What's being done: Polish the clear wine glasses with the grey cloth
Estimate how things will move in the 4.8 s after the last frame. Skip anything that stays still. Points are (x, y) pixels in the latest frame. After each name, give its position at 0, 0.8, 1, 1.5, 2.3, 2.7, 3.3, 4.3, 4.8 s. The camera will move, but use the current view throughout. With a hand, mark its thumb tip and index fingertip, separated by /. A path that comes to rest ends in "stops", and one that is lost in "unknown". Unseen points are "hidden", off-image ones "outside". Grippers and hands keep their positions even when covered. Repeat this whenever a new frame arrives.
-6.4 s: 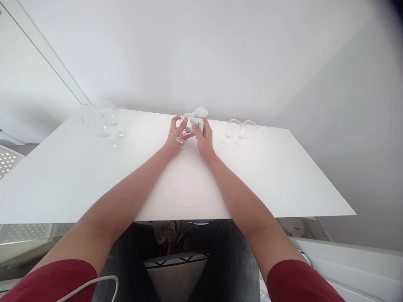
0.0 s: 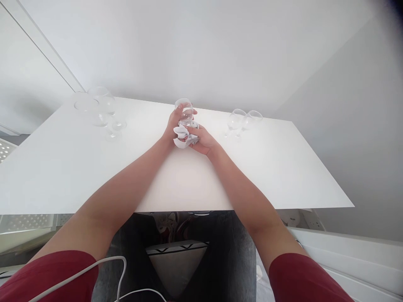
grey cloth: (184, 137) (185, 130) (186, 130) (189, 130) (189, 125) (190, 129) (188, 128) (185, 125) (194, 119)
clear wine glass: (184, 115) (181, 114) (181, 113) (182, 112) (183, 113) (183, 112) (181, 115) (175, 111) (168, 109)
left hand: (179, 101)/(181, 105) (181, 100)/(186, 108) (180, 100)/(183, 107) (173, 97)/(185, 102) (180, 101)/(184, 108) (172, 99)/(185, 102) (169, 99)/(185, 104) (174, 99)/(181, 105) (161, 99)/(166, 100)
right hand: (182, 126)/(184, 130) (179, 128)/(181, 128) (179, 123)/(184, 129) (189, 112)/(188, 125) (194, 128)/(190, 123) (188, 116)/(188, 124) (185, 119)/(187, 126) (190, 112)/(190, 113) (203, 109)/(200, 119)

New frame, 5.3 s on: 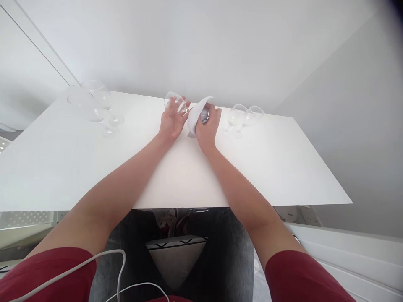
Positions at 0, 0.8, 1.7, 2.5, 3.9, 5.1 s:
grey cloth: (193, 121) (194, 128) (187, 136) (179, 137) (183, 138) (202, 148)
clear wine glass: (177, 104) (173, 100) (178, 108) (185, 107) (217, 123) (247, 131)
left hand: (169, 93)/(175, 92) (162, 89)/(174, 89) (172, 92)/(180, 99) (193, 106)/(185, 92) (197, 110)/(199, 114) (199, 114)/(199, 124)

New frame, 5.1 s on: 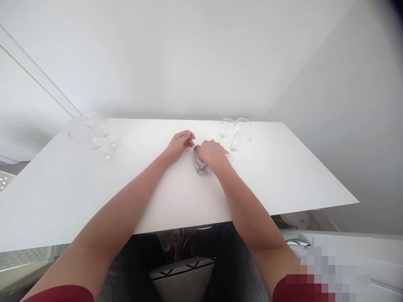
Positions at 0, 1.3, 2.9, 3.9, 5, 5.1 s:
grey cloth: (200, 162) (190, 133) (185, 158) (187, 157) (183, 162) (191, 159)
clear wine glass: (239, 142) (254, 138) stops
clear wine glass: (87, 138) (87, 138) (92, 146) (170, 154) (166, 161) (170, 160)
left hand: (192, 130)/(193, 140) (196, 133)/(178, 146) (74, 156)/(90, 143) (176, 156)/(174, 146) (175, 163)/(176, 154) (175, 162)/(174, 152)
right hand: (199, 150)/(201, 153) (190, 131)/(192, 138) (193, 148)/(190, 150) (192, 154)/(196, 150) (184, 162)/(181, 151) (188, 160)/(187, 148)

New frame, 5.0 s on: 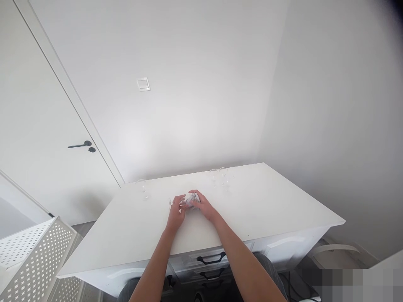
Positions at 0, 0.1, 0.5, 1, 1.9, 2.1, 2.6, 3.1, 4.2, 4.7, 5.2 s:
grey cloth: (191, 200) (196, 198) (192, 199) (192, 200) (199, 198) (199, 198) (193, 192) (196, 200) (191, 185) stops
clear wine glass: (181, 202) (184, 201) (183, 200) (183, 200) (192, 205) (192, 203) (191, 197) (193, 202) (189, 186) stops
left hand: (187, 203)/(187, 197) (186, 202)/(186, 196) (187, 202)/(189, 196) (187, 203)/(189, 196) (183, 197)/(189, 204) (190, 205)/(193, 206) (189, 201)/(192, 207) (196, 207)/(195, 215) (191, 191)/(189, 198) (186, 189)/(184, 196) (189, 188)/(186, 198)
right hand: (191, 200)/(190, 194) (193, 198)/(193, 192) (192, 201)/(189, 194) (192, 203)/(188, 194) (199, 190)/(200, 189) (199, 190)/(198, 189) (199, 191)/(194, 193) (192, 202)/(192, 195) (189, 184)/(190, 181) (194, 177)/(188, 182) (193, 177)/(192, 179)

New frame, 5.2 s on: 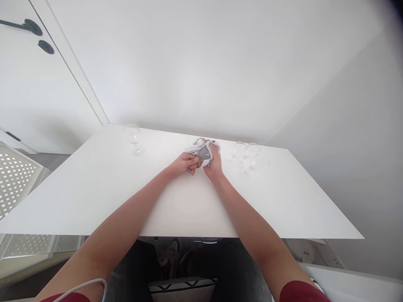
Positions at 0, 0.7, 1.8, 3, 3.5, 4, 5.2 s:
grey cloth: (203, 152) (197, 148) (194, 160) (194, 167) (189, 180) (189, 170) (188, 171)
clear wine glass: (201, 152) (198, 154) (196, 162) (198, 160) (187, 162) (188, 152) (183, 150)
left hand: (202, 158)/(192, 168) (199, 154)/(193, 152) (194, 148)/(201, 148) (194, 147)/(200, 146) (188, 143)/(194, 153) (193, 146)/(193, 140) (193, 148)/(188, 145)
right hand: (209, 143)/(204, 145) (204, 145)/(195, 146) (201, 145)/(191, 153) unknown

